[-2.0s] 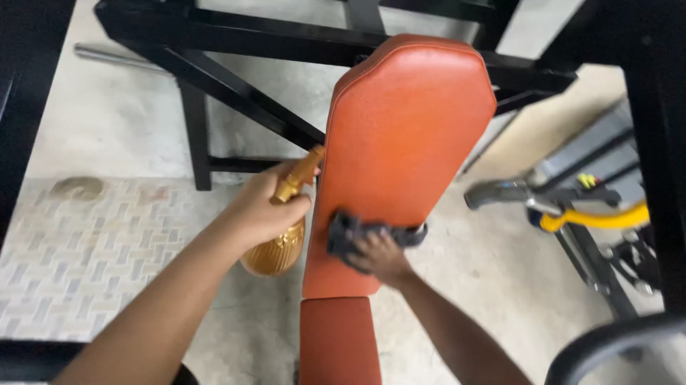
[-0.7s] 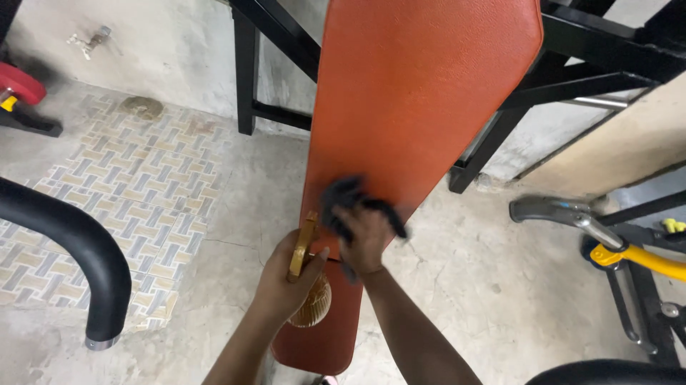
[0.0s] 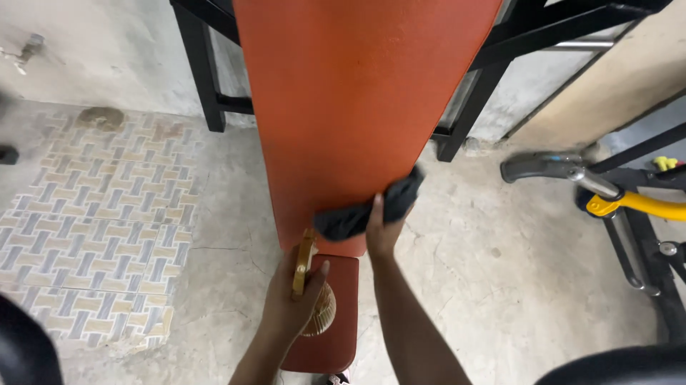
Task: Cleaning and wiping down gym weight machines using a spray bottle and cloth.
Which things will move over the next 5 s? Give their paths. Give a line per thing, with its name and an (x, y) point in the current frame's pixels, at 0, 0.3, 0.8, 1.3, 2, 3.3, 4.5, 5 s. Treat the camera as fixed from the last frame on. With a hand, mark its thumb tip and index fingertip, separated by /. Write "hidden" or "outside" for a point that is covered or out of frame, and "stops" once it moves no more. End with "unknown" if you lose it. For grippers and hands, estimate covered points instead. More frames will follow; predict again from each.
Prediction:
gold spray bottle: (312, 293) (307, 314) (290, 323) (302, 312) (320, 265) (279, 325) (279, 318) (279, 314)
dark gray cloth: (370, 212) (363, 246) (397, 214) (364, 270) (391, 221) (274, 154) (361, 170) (333, 262)
left hand: (324, 266)/(311, 244) (317, 286)/(304, 268) (295, 305)/(284, 274) (311, 291)/(306, 266) (333, 239)/(315, 234) (293, 314)/(268, 293) (285, 305)/(266, 281) (284, 304)/(271, 279)
right hand: (379, 197)/(405, 184) (386, 222)/(376, 214) (418, 203)/(432, 186) (389, 248)/(377, 242) (378, 238)/(399, 221) (259, 191)/(256, 176) (348, 197)/(363, 174) (341, 274)/(341, 275)

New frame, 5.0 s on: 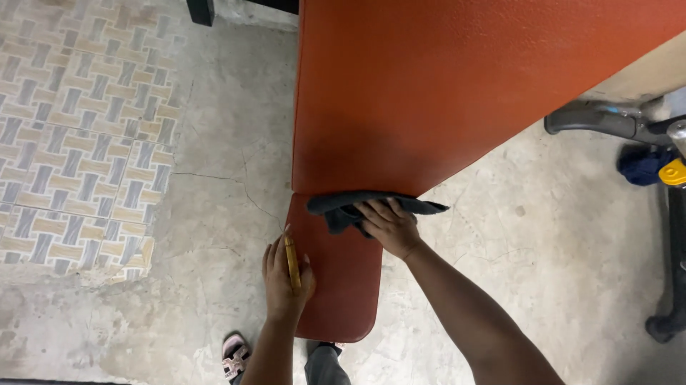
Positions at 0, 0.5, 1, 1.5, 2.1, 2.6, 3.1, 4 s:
gold spray bottle: (297, 271) (295, 273) (295, 272) (290, 275) (238, 280) (280, 277) (277, 271) (273, 276)
dark gray cloth: (359, 207) (506, 91) (389, 208) (482, 173) (297, 210) (395, 231) (313, 220) (358, 229)
left hand: (302, 258)/(287, 229) (306, 259)/(286, 230) (305, 262)/(290, 233) (304, 265)/(288, 236) (241, 277)/(218, 239) (292, 268)/(278, 241) (288, 268)/(280, 238) (273, 270)/(273, 241)
right hand: (367, 223)/(366, 223) (436, 117)/(555, 93) (408, 206)/(412, 196) (463, 178)/(483, 167) (291, 241)/(283, 217) (383, 247)/(400, 235) (289, 244)/(289, 220) (345, 246)/(359, 226)

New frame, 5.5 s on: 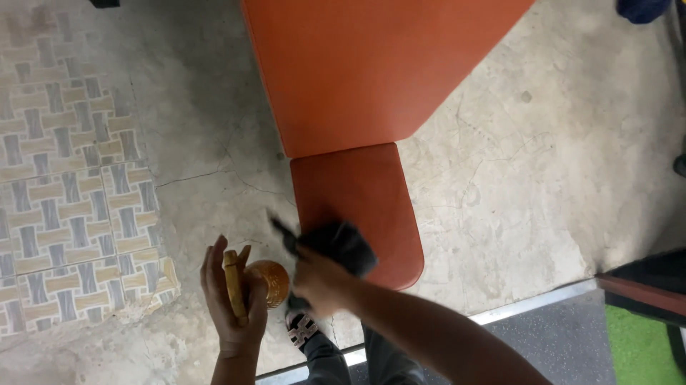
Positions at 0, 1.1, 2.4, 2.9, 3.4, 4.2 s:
gold spray bottle: (255, 284) (318, 262) (328, 252) (317, 256) (319, 252) (327, 261)
dark gray cloth: (330, 251) (392, 212) (395, 239) (387, 233) (389, 233) (387, 215)
left hand: (252, 274)/(216, 243) (323, 248)/(311, 205) (328, 242)/(329, 210) (320, 245)/(322, 213) (325, 244)/(322, 212) (333, 248)/(324, 221)
right hand: (310, 307)/(305, 287) (389, 260)/(391, 232) (388, 250)/(408, 226) (381, 246)/(404, 223) (379, 239)/(402, 218) (383, 218)/(405, 198)

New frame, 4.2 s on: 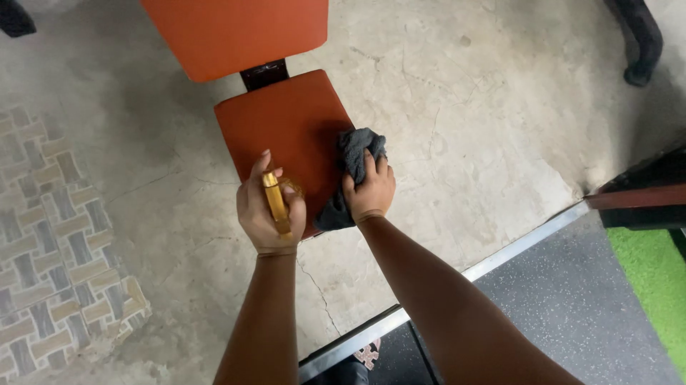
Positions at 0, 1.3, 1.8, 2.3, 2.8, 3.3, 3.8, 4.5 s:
gold spray bottle: (281, 201) (281, 248) (307, 230) (322, 225) (327, 231) (329, 257) (322, 251) (297, 244)
dark gray cloth: (352, 171) (317, 170) (358, 206) (351, 206) (326, 222) (341, 206) (357, 189) (324, 193)
left hand: (285, 187)/(265, 154) (286, 236)/(288, 208) (319, 223)/(322, 185) (332, 220)/(332, 187) (334, 222)/(331, 196) (332, 241)/(337, 220) (328, 249)/(327, 223) (304, 240)/(296, 219)
right hand: (348, 175)/(364, 148) (320, 214)/(322, 197) (361, 203)/(352, 190) (359, 206)/(352, 197) (349, 215)/(350, 213) (301, 217)/(305, 190) (354, 208)/(360, 188) (314, 235)/(307, 211)

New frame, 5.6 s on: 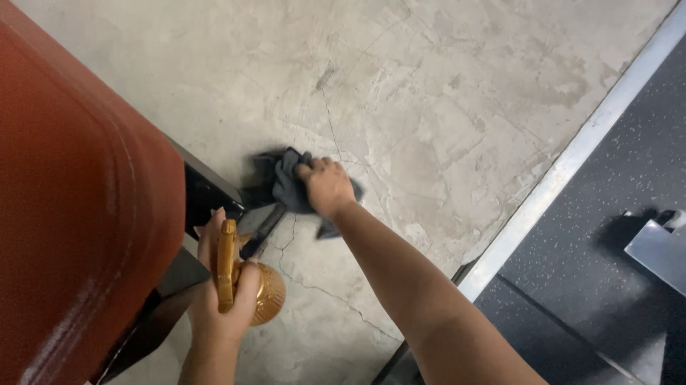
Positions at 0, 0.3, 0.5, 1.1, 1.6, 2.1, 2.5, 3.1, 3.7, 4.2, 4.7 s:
gold spray bottle: (247, 280) (253, 278) (255, 274) (252, 301) (242, 322) (240, 317) (243, 360) outside outside hidden hidden
dark gray cloth: (292, 184) (314, 167) (315, 161) (298, 218) (310, 182) (290, 168) (264, 208) outside hidden hidden hidden
left hand: (248, 261)/(215, 216) (258, 259)/(231, 221) (261, 261)/(255, 266) (256, 287)/(227, 255) (245, 309)/(195, 281) (244, 303)/(196, 275) (249, 342)/(184, 309) outside unknown
right hand: (312, 184)/(298, 170) (307, 190)/(290, 182) (304, 180)/(290, 168) (310, 216)/(304, 207) (270, 185)/(273, 169) (303, 172)/(307, 161) (310, 223)/(283, 206) outside (314, 377)/(288, 317) unknown

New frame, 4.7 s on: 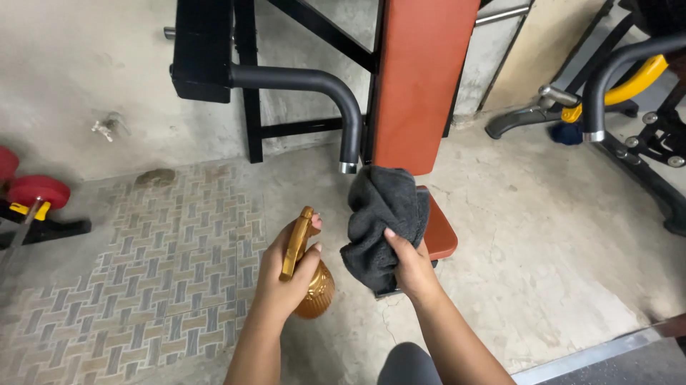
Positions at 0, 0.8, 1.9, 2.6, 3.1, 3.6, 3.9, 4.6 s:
gold spray bottle: (308, 272) (327, 187) (310, 155) (217, 66) (227, 28) outside outside outside
dark gray cloth: (384, 225) (310, 123) (356, 165) outside outside outside outside outside
left hand: (316, 246)/(313, 217) (329, 161)/(311, 145) (310, 132)/(300, 107) (226, 35)/(224, 9) outside outside outside outside
right hand: (393, 230)/(388, 211) (313, 145)/(316, 104) (354, 129)/(343, 136) (300, 10)/outside outside outside outside outside

